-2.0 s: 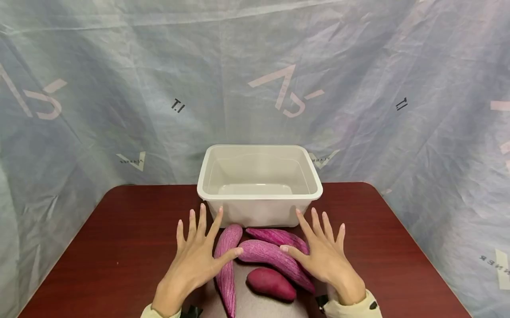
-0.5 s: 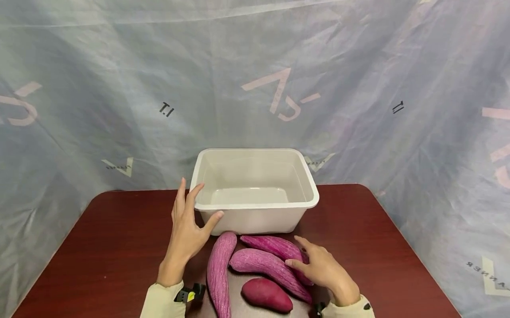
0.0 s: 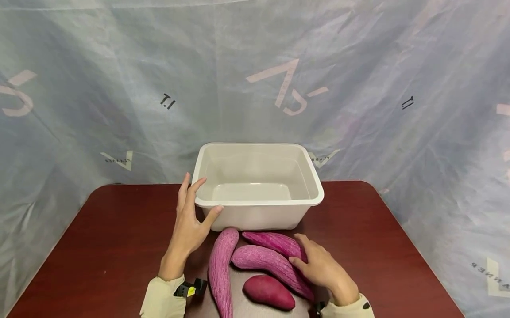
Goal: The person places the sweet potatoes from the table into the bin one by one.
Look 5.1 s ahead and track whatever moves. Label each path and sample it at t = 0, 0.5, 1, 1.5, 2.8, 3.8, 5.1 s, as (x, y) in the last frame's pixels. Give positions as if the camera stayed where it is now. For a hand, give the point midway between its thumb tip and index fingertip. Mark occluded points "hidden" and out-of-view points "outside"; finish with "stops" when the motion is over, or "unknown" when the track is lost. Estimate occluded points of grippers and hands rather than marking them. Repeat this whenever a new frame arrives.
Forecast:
dark magenta striped long sweet potato: (281, 243) (280, 242) (282, 239) (279, 234) (277, 221) (271, 207) (258, 190)
left hand: (212, 194) (214, 195) (216, 201) (213, 205) stops
right hand: (292, 249) (290, 248) (294, 245) (292, 238) (294, 228) (290, 213) (273, 192)

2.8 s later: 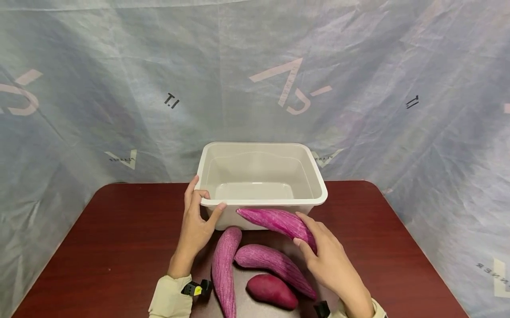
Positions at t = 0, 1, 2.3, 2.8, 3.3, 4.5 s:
dark magenta striped long sweet potato: (280, 221) (274, 206) (260, 189) (257, 182) (253, 178) (250, 175)
right hand: (297, 227) (293, 212) (276, 191) (273, 182) (269, 179) (262, 176)

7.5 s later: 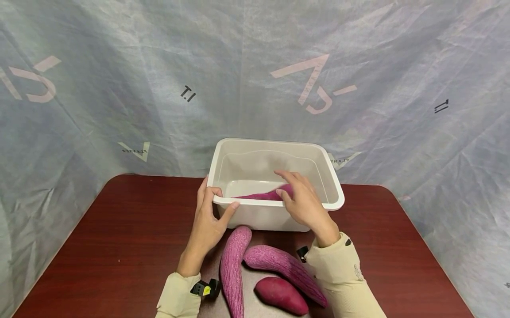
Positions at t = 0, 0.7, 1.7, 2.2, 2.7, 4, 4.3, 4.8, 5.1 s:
right hand: (277, 181) (277, 189) (277, 209) (277, 221) (276, 228) (277, 237) (275, 239) (273, 243) (271, 246)

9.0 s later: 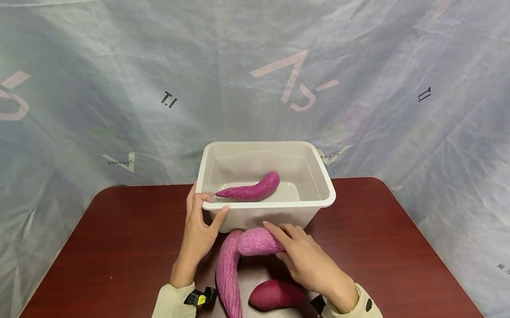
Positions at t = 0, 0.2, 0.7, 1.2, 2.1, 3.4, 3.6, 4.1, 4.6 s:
light purple curved long sweet potato: (278, 243) (278, 241) (278, 234) (278, 224) (275, 217) (274, 194) (274, 187) (275, 173) (274, 164)
right hand: (271, 239) (270, 237) (271, 230) (272, 222) (271, 216) (270, 190) (270, 182) (270, 170) (269, 160)

